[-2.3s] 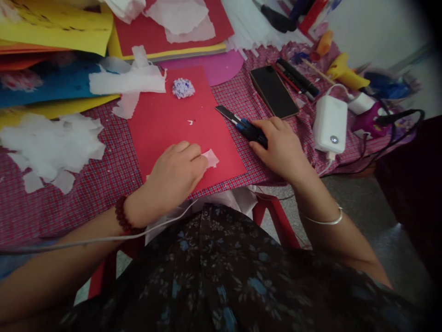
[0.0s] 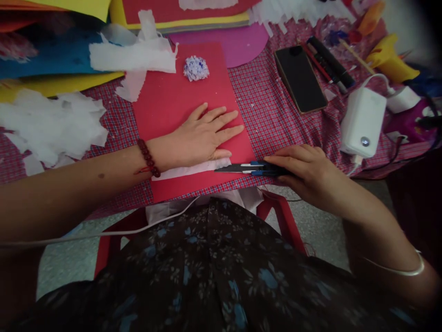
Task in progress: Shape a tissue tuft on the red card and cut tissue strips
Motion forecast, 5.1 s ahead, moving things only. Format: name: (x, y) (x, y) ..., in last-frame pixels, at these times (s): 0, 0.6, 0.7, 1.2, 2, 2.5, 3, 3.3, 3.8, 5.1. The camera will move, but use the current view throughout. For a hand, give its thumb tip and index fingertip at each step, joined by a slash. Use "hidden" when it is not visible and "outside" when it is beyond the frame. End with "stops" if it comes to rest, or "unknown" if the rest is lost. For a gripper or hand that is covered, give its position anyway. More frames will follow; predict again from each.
blue and black utility knife: (254, 169) (263, 163) (261, 162) (261, 159) (262, 155) (255, 160) (254, 159) (246, 160) (250, 159) (251, 177)
white tissue strip: (195, 169) (195, 169) (195, 169) (195, 169) (197, 163) (204, 163) (204, 166) (207, 172) (197, 172) (189, 176)
left hand: (231, 154)/(242, 131) (206, 154)/(214, 134) (206, 155)/(214, 135) (204, 156)/(214, 136) (204, 175)/(215, 138) (209, 167)/(208, 156) (203, 167)/(200, 171) (206, 170)/(201, 171) (217, 159)/(205, 159) (219, 172)/(228, 147)
right hand: (277, 176)/(258, 159) (280, 173)/(262, 154) (277, 172)/(259, 154) (277, 167)/(258, 149) (282, 163)/(265, 146) (271, 165)/(250, 152) (273, 166)/(253, 152) (269, 165)/(246, 154) (267, 162)/(245, 156) (264, 184)/(244, 172)

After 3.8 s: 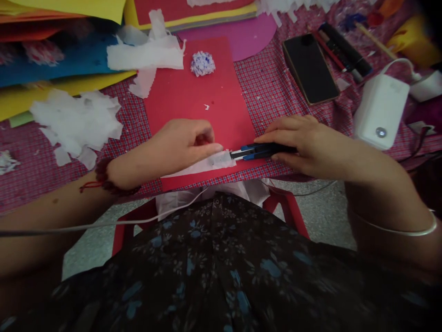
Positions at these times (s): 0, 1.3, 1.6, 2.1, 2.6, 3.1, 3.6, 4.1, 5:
blue and black utility knife: (254, 151) (255, 168) (254, 168) (245, 173) (247, 176) (250, 166) (268, 159) (268, 158) (268, 155)
white tissue strip: (203, 164) (195, 169) (195, 169) (195, 169) (195, 169) (200, 160) (215, 156) (211, 160) (218, 161)
left hand: (221, 150)/(210, 151) (224, 163)/(233, 140) (220, 158)/(229, 136) (220, 161)/(229, 135) (206, 160)/(217, 138) (190, 171)/(189, 173) (217, 160)/(202, 160) (224, 148)/(231, 125) (233, 152)/(229, 151)
right hand: (271, 153)/(250, 148) (269, 175)/(248, 163) (266, 174)/(245, 162) (257, 181)/(238, 168) (262, 186)/(244, 170) (266, 175)/(247, 162) (281, 166)/(264, 156) (282, 162)/(262, 153) (281, 162)/(260, 150)

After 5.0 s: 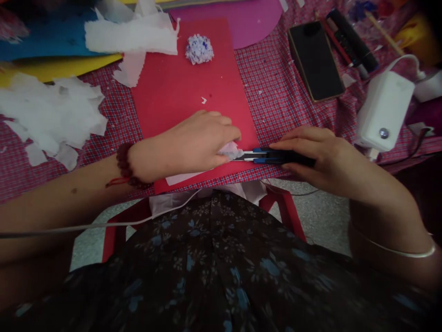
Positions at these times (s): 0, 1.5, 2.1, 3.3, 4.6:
blue and black utility knife: (269, 156) (283, 161) (276, 163) (278, 154) (276, 157)
white tissue strip: (215, 160) (220, 154) (223, 156) (222, 160) (229, 154)
left hand: (232, 151)/(228, 150) (253, 141)/(263, 150) (213, 194)/(214, 175) (225, 154)/(224, 141) (216, 158)/(225, 156)
right hand: (283, 163)/(262, 151) (294, 169)/(276, 154) (288, 170)/(271, 156) (292, 161)/(273, 148) (290, 165)/(274, 150)

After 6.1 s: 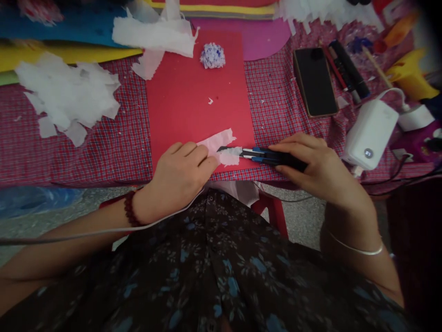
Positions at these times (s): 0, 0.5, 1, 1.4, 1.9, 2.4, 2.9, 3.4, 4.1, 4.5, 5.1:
blue and black utility knife: (264, 156) (248, 160) (246, 160) (243, 162) (248, 162) (251, 163) (251, 170) (245, 168) (245, 167) (244, 167) (241, 164)
white tissue strip: (213, 148) (204, 154) (211, 159) (212, 159) (201, 155) (201, 155) (201, 155) (201, 155) (206, 152) (200, 155) (200, 155)
left hand: (211, 168)/(208, 167) (205, 174)/(208, 173) (202, 169)/(211, 167) (205, 159)/(205, 158) (217, 137)/(212, 128) (228, 149)/(241, 129) (228, 150)/(240, 131) (228, 151)/(240, 130) (196, 153)/(209, 127) (218, 147)/(232, 129) (217, 150)/(234, 129)
right hand: (279, 164)/(264, 149) (267, 167)/(249, 152) (264, 168)/(245, 155) (258, 169)/(239, 158) (262, 168)/(242, 156) (260, 170)/(243, 158) (264, 182)/(252, 164) (255, 176)/(240, 159) (257, 174)/(242, 161) (256, 175)/(241, 159) (252, 170)/(237, 156)

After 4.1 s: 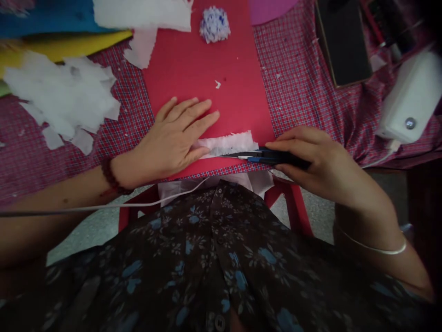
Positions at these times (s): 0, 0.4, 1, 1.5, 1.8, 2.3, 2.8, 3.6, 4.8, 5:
blue and black utility knife: (264, 156) (264, 155) (261, 152) (257, 150) (251, 151) (252, 159) (253, 160) (244, 152) (236, 164) (235, 164)
left hand: (208, 146)/(220, 114) (232, 137)/(245, 114) (231, 140)/(247, 114) (231, 139)/(247, 113) (231, 141)/(251, 115) (231, 141)/(248, 115) (208, 144)/(224, 117) (208, 144)/(223, 117) (209, 142)/(224, 118) (208, 147)/(223, 117)
right hand: (278, 162)/(260, 149) (277, 164)/(259, 148) (273, 158)/(255, 145) (268, 157)/(251, 146) (262, 156)/(243, 147) (265, 167)/(247, 153) (264, 165)/(251, 154) (250, 157)/(238, 151) (247, 172)/(227, 157) (247, 172)/(230, 157)

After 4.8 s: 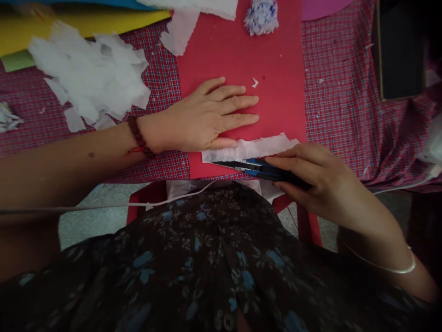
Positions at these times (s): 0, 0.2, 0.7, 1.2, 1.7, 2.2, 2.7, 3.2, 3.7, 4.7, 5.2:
blue and black utility knife: (261, 170) (260, 169) (252, 166) (248, 178) (324, 112) (320, 111) (340, 121) stops
white tissue strip: (249, 149) (249, 149) (249, 149) (249, 149) (249, 149) (249, 149) (227, 154) outside outside outside (206, 4)
white tissue strip: hidden hidden hidden hidden (259, 164) (235, 85) outside outside outside (189, 5) (206, 25)
left hand: (238, 144)/(256, 119) (238, 150)/(256, 119) (236, 145)/(260, 122) (238, 146)/(256, 120) (243, 112)/(244, 104) (243, 66)/(245, 76) outside unknown
right hand: (276, 180)/(259, 163) (276, 181)/(261, 163) (270, 175)/(256, 165) (269, 191)/(254, 178) (333, 135)/(346, 107) (322, 128)/(316, 103) (245, 154)/(241, 155) outside outside outside outside

